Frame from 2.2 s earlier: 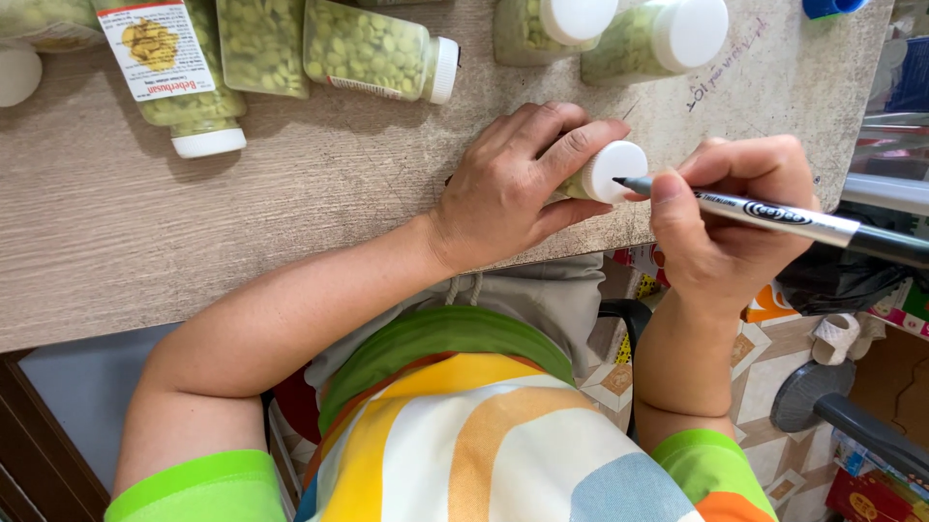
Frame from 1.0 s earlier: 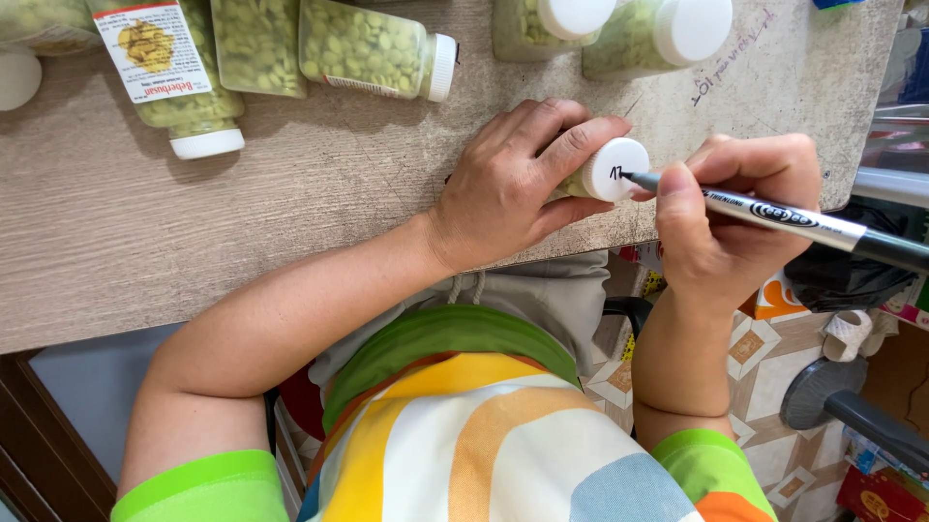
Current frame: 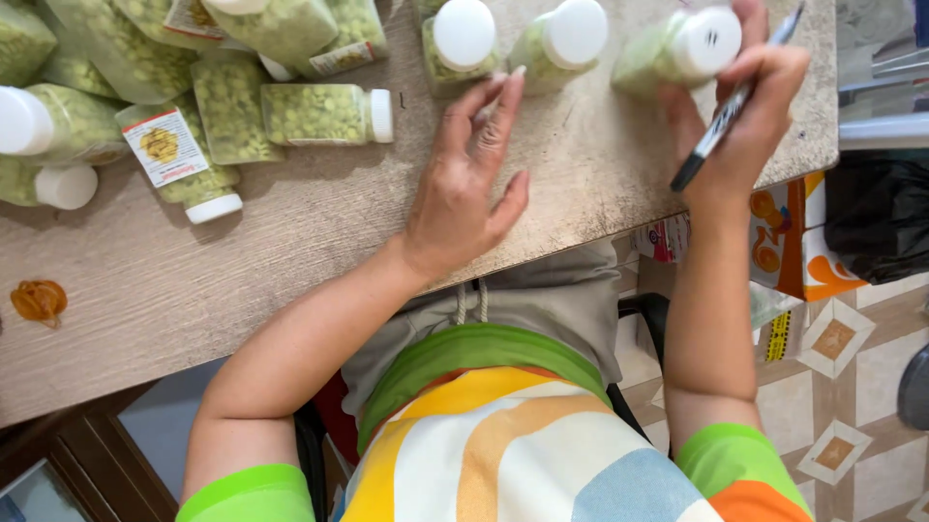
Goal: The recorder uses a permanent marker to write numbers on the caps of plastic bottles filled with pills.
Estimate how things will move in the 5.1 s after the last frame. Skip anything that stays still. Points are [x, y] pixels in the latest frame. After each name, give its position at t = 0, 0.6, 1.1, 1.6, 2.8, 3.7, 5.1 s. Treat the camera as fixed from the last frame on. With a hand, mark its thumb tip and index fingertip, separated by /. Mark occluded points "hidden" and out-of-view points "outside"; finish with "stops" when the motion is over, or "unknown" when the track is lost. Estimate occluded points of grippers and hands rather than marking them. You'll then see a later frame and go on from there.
black and silver permanent marker: [734, 101] [631, 135] [738, 205] [697, 155] [692, 158] [701, 161] [698, 122]
white-capped bottle of green pills: [676, 52] [691, 24] stops
white-capped bottle of green pills: [557, 45] [559, 75] [557, 163] [554, 165] [552, 162] [661, 119] [734, 52]
white-capped bottle of green pills: [459, 45] [459, 45] [459, 45] [459, 45] [459, 45] [459, 45] [530, 118]
left hand: [531, 173]/[517, 80] [550, 164]/[513, 74] [564, 196]/[544, 128] [555, 196]/[537, 128] [551, 192]/[534, 126] [518, 159]/[517, 99] [537, 155]/[510, 77]
right hand: [666, 83]/[738, 75] [572, 128]/[619, 102] [676, 190]/[656, 167] [598, 143]/[632, 148] [606, 150]/[634, 150] [617, 150]/[706, 133] [652, 91]/[645, 93]

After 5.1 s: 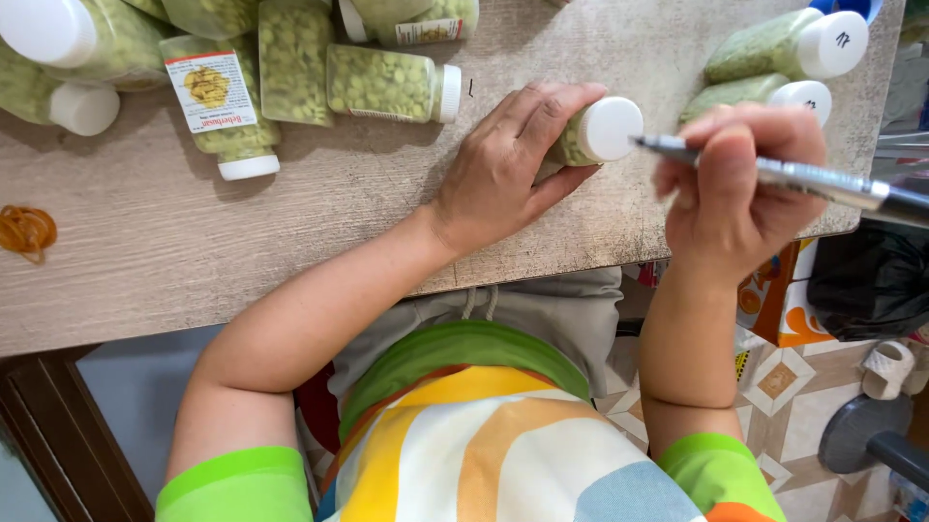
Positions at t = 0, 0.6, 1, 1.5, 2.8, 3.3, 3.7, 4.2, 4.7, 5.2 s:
black and silver permanent marker: [784, 174] [768, 137] [766, 135] [766, 129] [702, 109] [651, 76] [829, 206] [768, 162] [755, 155] [755, 151]
white-capped bottle of green pills: [595, 132] [596, 130] [597, 130] [601, 130] [711, 48] [740, 42] stops
white-capped bottle of green pills: hidden hidden hidden hidden outside [586, 32] [595, 147] [593, 150] stops
left hand: [594, 171]/[594, 88] [594, 168]/[586, 92] [592, 169]/[588, 88] [592, 168]/[583, 94] [583, 153]/[610, 62] [588, 136]/[553, 38] [598, 181]/[603, 97] [597, 186]/[592, 111] [592, 182]/[584, 111] [592, 183]/[583, 110]
right hand: [746, 134]/[731, 133] [652, 106]/[683, 121] [652, 105]/[679, 122] [654, 103]/[682, 116] [701, 42]/[753, 17] [588, 88]/[642, 45] [794, 216]/[770, 135] [654, 126]/[690, 134] [649, 126]/[679, 138] [654, 117]/[684, 133]

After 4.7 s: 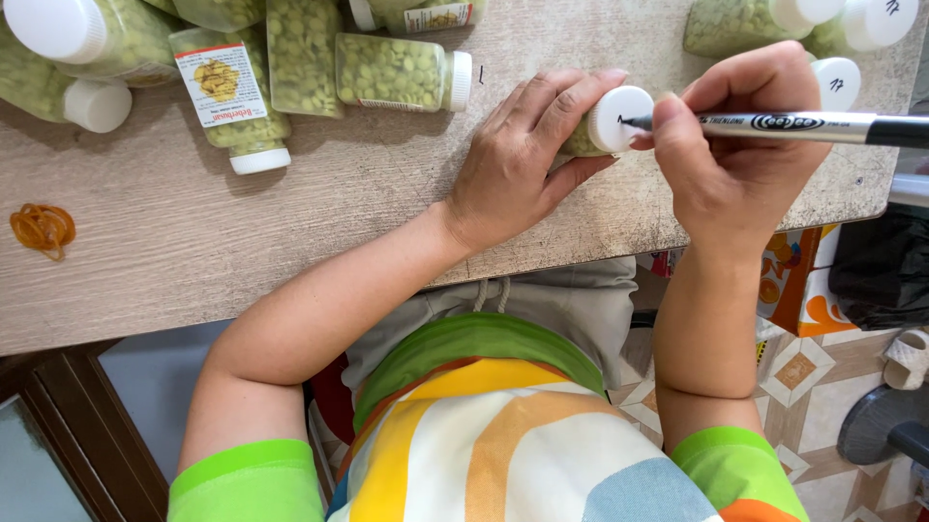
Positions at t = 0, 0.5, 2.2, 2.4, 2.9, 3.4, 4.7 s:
black and silver permanent marker: [787, 126] [787, 122] [438, 31] [701, 81] [800, 189] [815, 160] [813, 149]
white-capped bottle of green pills: [608, 122] [608, 121] [748, 48] stops
white-capped bottle of green pills: hidden hidden hidden [566, 18] [633, 149] [631, 141] [630, 133]
left hand: [611, 161]/[605, 83] [611, 161]/[604, 82] [581, 151]/[573, 61] [580, 135]/[559, 86] [618, 182]/[623, 85] [613, 174]/[627, 97] [614, 172]/[625, 93]
right hand: [673, 99]/[704, 111] [678, 90]/[710, 105] [529, 6]/[536, 21] [636, 36]/[676, 1] [739, 188]/[756, 104] [701, 120]/[735, 121] [716, 105]/[740, 123]

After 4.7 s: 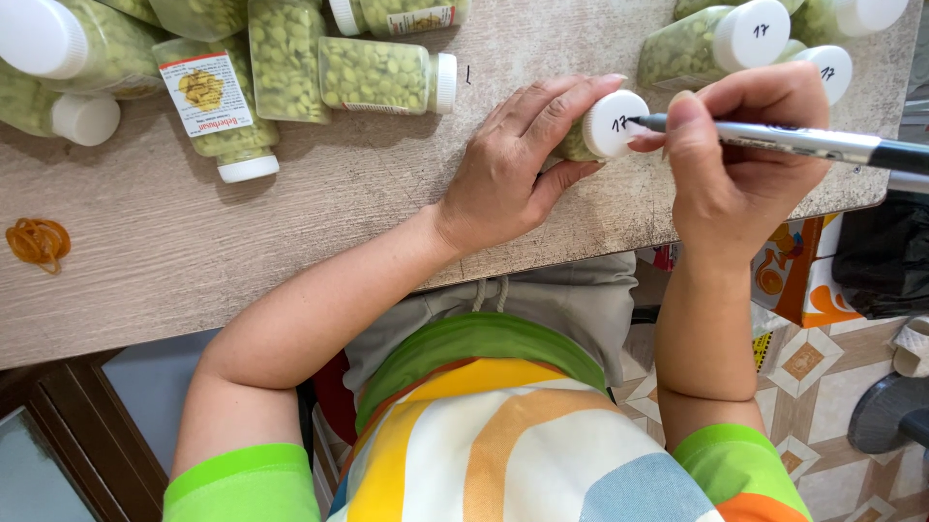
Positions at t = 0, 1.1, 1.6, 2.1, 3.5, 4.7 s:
black and silver permanent marker: [787, 139] [772, 170] [806, 226] [827, 158] [782, 95] [727, 197]
white-capped bottle of green pills: [604, 128] [774, 100] stops
white-capped bottle of green pills: hidden hidden hidden [612, 97] [606, 95] [683, 154]
left hand: [595, 167]/[600, 88] [525, 73]/[542, 31] outside [599, 134]/[588, 64] [589, 131]/[596, 58] [601, 160]/[621, 60]
right hand: [691, 98]/[715, 115] [710, 131]/[767, 111] [751, 182]/[798, 163] [740, 104]/[731, 115] [680, 69]/[715, 74] [659, 170]/[702, 145]

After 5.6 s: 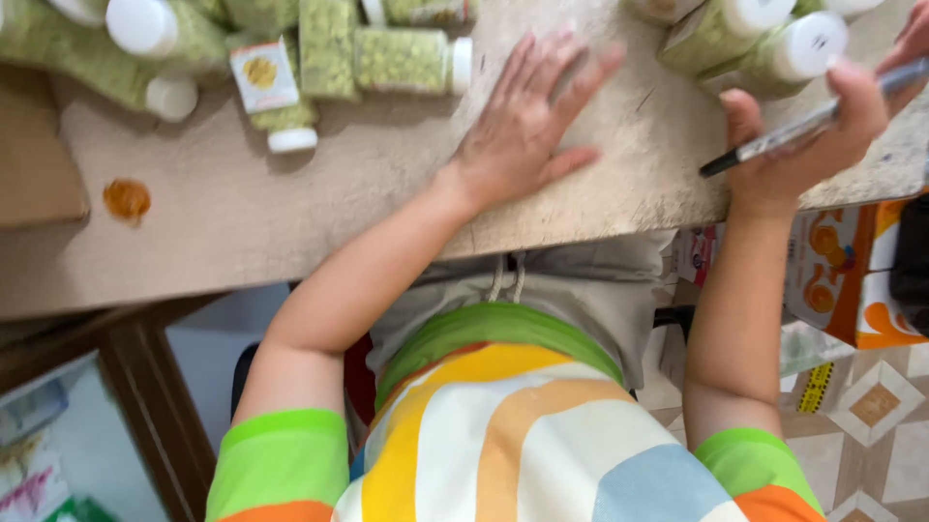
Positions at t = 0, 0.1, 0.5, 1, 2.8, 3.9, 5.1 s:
black and silver permanent marker: [813, 120] [811, 114] [832, 95] [805, 176] [671, 133] [735, 136] [706, 120]
black marker cap: [551, 151] [551, 151] [551, 151] [635, 230] [672, 238] [850, 200] hidden
left hand: [597, 163]/[616, 60] [596, 144]/[608, 42] [600, 140]/[600, 98] [659, 247]/[654, 221] unknown
right hand: [720, 102]/[833, 71] [726, 106]/[853, 54] [796, 68]/[884, 40] [773, 135]/[823, 132] [654, 117]/[642, 60] [722, 119]/[694, 98] [611, 105]/[642, 107]

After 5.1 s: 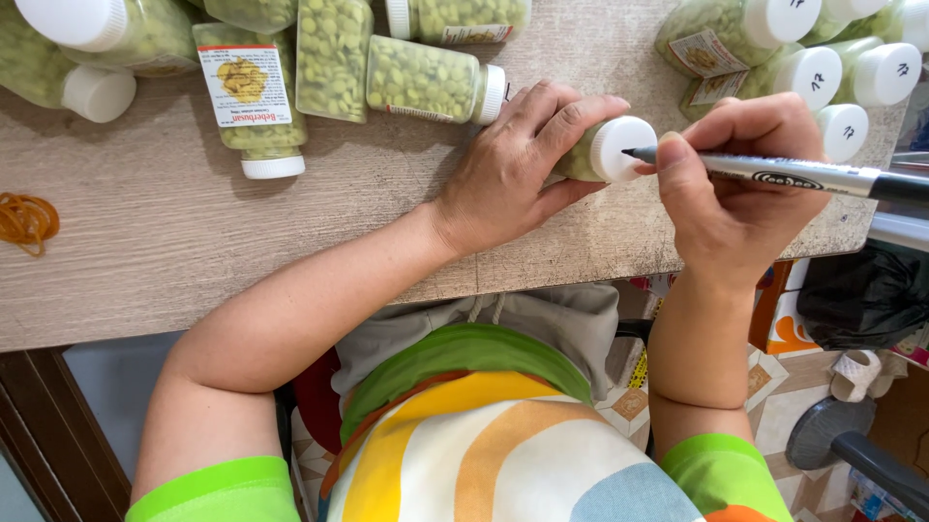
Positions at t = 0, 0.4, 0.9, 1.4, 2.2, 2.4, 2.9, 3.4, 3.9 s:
black and silver permanent marker: [784, 174] [782, 173] [786, 162] [809, 178] [726, 252] [789, 265] [847, 313] [845, 275] [815, 186]
black marker cap: hidden hidden hidden hidden [635, 307] [691, 295] [753, 332] outside hidden
white-capped bottle of green pills: [608, 151] [609, 149] [610, 146] [612, 145] [704, 172] [792, 187] [899, 168] stops
white-capped bottle of green pills: [433, 83] [433, 83] [433, 83] [433, 83] [433, 83] [433, 83] [467, 71] [611, 136] [611, 147]
left hand: [599, 181]/[610, 108] [598, 180]/[612, 108] [600, 180]/[612, 106] [604, 181]/[614, 104] [600, 187]/[651, 109] [590, 159]/[652, 112] [482, 101]/[520, 30] [627, 183]/[648, 96] [613, 192]/[626, 109]
right hand: [670, 137]/[707, 145] [672, 136]/[712, 139] [680, 125]/[713, 138] [752, 129]/[770, 136] [672, 205]/[742, 213] [748, 201]/[813, 233] [868, 245]/outside [815, 228]/[784, 200] [706, 141]/[741, 143]

